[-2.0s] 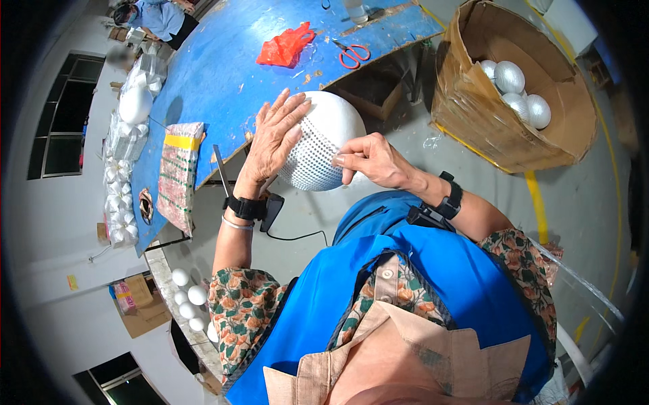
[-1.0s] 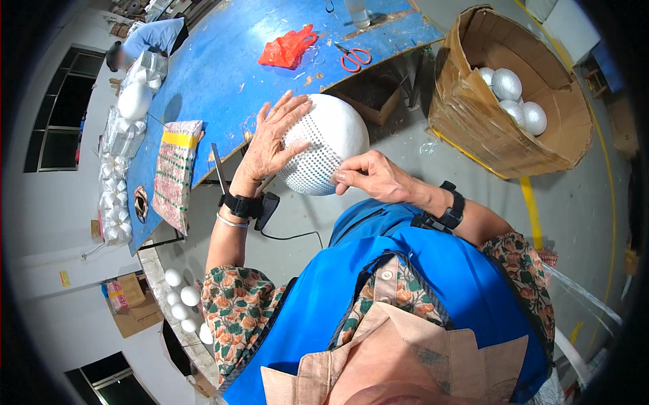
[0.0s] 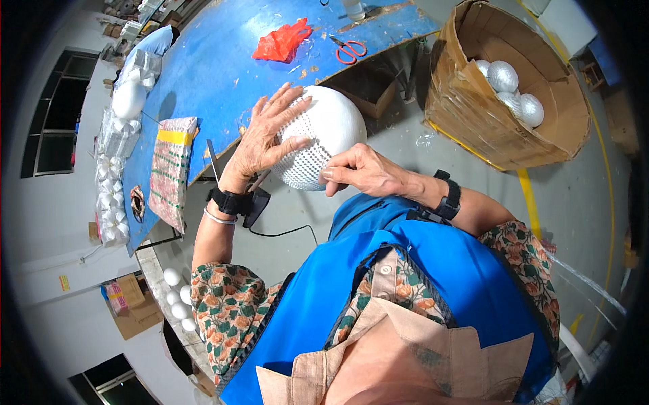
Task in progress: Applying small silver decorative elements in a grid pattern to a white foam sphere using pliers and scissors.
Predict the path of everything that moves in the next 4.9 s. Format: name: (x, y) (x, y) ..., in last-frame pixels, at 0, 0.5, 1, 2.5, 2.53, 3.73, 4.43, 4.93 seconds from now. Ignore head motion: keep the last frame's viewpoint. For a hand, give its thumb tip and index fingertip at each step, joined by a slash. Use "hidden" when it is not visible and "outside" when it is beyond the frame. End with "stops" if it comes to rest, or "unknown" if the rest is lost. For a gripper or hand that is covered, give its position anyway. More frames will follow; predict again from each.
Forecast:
large white foam sphere with silver rows: (317, 137) (314, 138) (307, 135) (301, 132) (299, 131) (290, 137) (281, 141) (279, 139)
red-handled scissors: (347, 49) (347, 49) (347, 49) (350, 49) (348, 50) (365, 143) (349, 146) (344, 99)
thin silver decorative strip: (323, 170) (319, 173) (324, 152) hidden hidden hidden hidden hidden
left hand: (309, 146)/(308, 101) (307, 149)/(308, 103) (315, 160)/(307, 112) (313, 178)/(322, 147) (313, 176)/(322, 145) (303, 154)/(275, 141) (306, 153)/(282, 123) (284, 152)/(280, 150)
right hand: (326, 174)/(325, 185) (322, 177)/(322, 188) (327, 154)/(327, 165) (345, 60)/(351, 52) (345, 59)/(351, 49) (356, 139)/(367, 168) (352, 135)/(353, 182) (323, 129)/(341, 113)

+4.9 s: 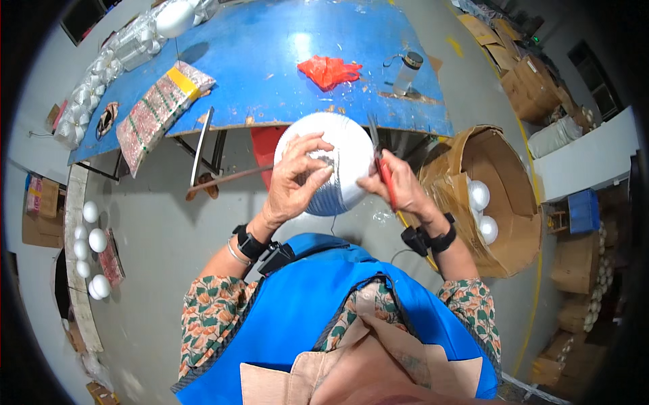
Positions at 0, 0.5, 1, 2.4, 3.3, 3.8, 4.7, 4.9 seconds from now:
red-handled scissors: (381, 162) (377, 175) (379, 172) (380, 189) (378, 189) (376, 186) (380, 190) (401, 183)
short silver strip offcut: (329, 165) (239, 58) hidden hidden hidden hidden hidden hidden
left hand: (327, 176)/(325, 173) (246, 64)/(238, 62) (339, 178)/(330, 149) (337, 192)/(340, 173) (338, 195)/(338, 177) (336, 196)/(343, 177) (333, 194)/(340, 177) (332, 194)/(337, 175)
right hand: (364, 177)/(376, 172) (352, 192)/(375, 176) (355, 179)/(375, 169) (379, 193)/(387, 216) (382, 189)/(391, 218) (380, 187)/(387, 217) (389, 190)/(388, 216) (416, 179)/(400, 208)

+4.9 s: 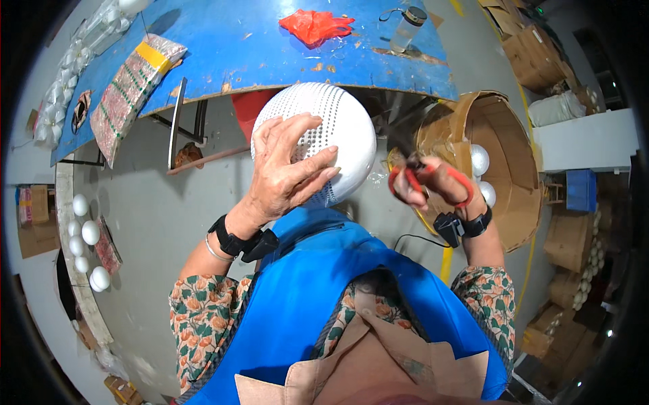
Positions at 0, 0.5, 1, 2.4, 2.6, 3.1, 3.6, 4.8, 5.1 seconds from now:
large white foam sphere with silver rows: (314, 143) (335, 143) (335, 140) (332, 149) stops
red-handled scissors: (421, 172) (382, 92) (364, 60) (371, 67) stops
thin silver decorative strip: hidden hidden hidden (338, 186) (351, 189) (358, 201) (356, 188) (359, 171) (358, 167)
left hand: (328, 173)/(335, 152) (333, 199)/(339, 163) (338, 190)/(341, 158) (325, 184)/(343, 165) (332, 186)/(344, 160) (335, 196)/(346, 141) (337, 195)/(352, 149) (333, 193)/(344, 172) (332, 188)/(347, 166)
right hand: (435, 163)/(410, 191) (370, 95)/(383, 100) (362, 70)/(368, 66) (346, 191)/(333, 199) (361, 192)/(348, 203) (363, 209)/(352, 215) (362, 185)/(351, 202) (366, 175)/(353, 175) (364, 172)/(351, 172)

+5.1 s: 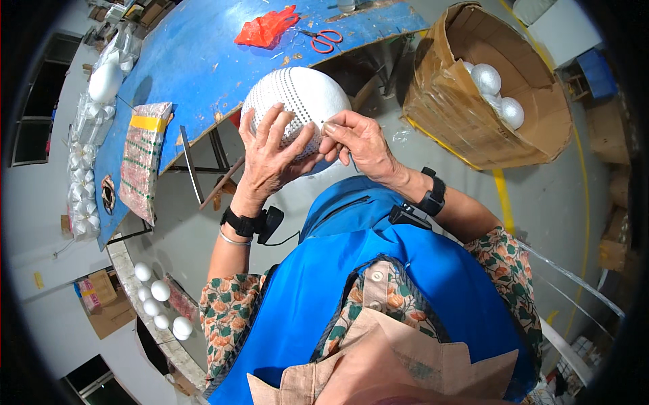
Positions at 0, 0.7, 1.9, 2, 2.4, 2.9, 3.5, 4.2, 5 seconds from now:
thin silver decorative strip: (323, 125) (321, 126) (322, 130) (322, 130) (324, 129) (321, 128) (321, 130) (323, 136) (321, 150)
left hand: (317, 155)/(312, 129) (311, 156)/(309, 130) (320, 154)/(300, 133) (321, 155)/(302, 133) (322, 156)/(305, 134) (319, 154)/(311, 130) (324, 156)/(314, 129) (315, 150)/(320, 118) (296, 128)/(302, 100)
right hand: (329, 126)/(321, 132) (328, 126)/(320, 135) (324, 129)/(324, 140) (323, 127)/(324, 139) (323, 127)/(325, 139) (323, 128)/(321, 138) (321, 129)/(330, 142) (324, 135)/(326, 154) (324, 150)/(317, 163)

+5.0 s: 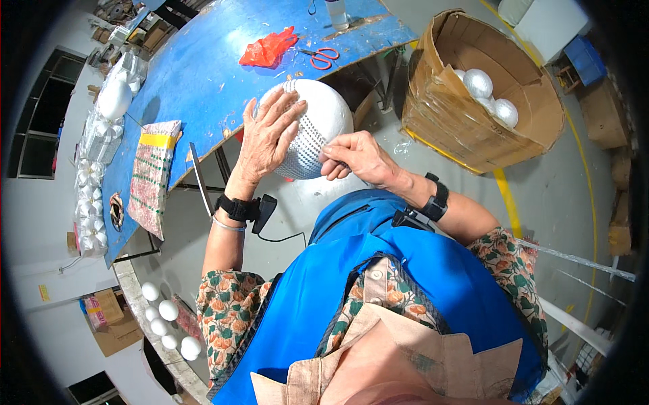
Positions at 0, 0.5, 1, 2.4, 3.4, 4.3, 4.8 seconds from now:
large white foam sphere with silver rows: (305, 129) (302, 127) (300, 128) (294, 124) (292, 117) stops
thin silver decorative strip: (323, 149) (322, 150) (320, 151) (328, 162) (320, 152) (327, 150) (332, 151)
left hand: (300, 130)/(304, 105) (304, 129)/(304, 99) (295, 119)/(303, 93) (277, 92)/(284, 75) (268, 101)/(258, 82) (264, 86)/(255, 76) (264, 86)/(258, 84)
right hand: (326, 148)/(321, 161) (326, 147)/(323, 164) (323, 151)/(321, 167) (332, 164)/(327, 177) (323, 159)/(320, 171) (332, 153)/(329, 167) (339, 156)/(335, 169)

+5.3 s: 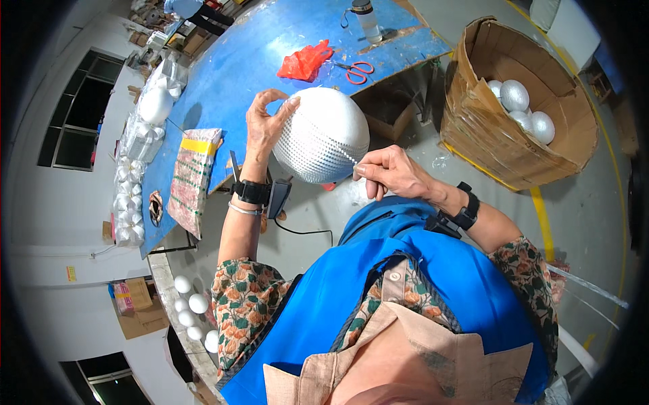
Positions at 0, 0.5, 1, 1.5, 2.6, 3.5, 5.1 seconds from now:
large white foam sphere with silver rows: (321, 135) (326, 135) (330, 136) (333, 137) (341, 145) (344, 149) (345, 152)
thin silver decorative strip: (355, 164) (358, 158) (358, 160) (349, 166) (369, 167) (370, 169) (364, 178)
left hand: (294, 101)/(285, 95) (311, 121)/(304, 96) (320, 132)/(319, 102) (329, 143)/(325, 103) (337, 142)/(341, 111) stops
right hand: (359, 169)/(357, 182) (361, 161)/(362, 176) (361, 164)/(359, 177) (353, 168)/(354, 184) (371, 174)/(368, 186) (374, 173)/(373, 189) (366, 181)/(364, 196)

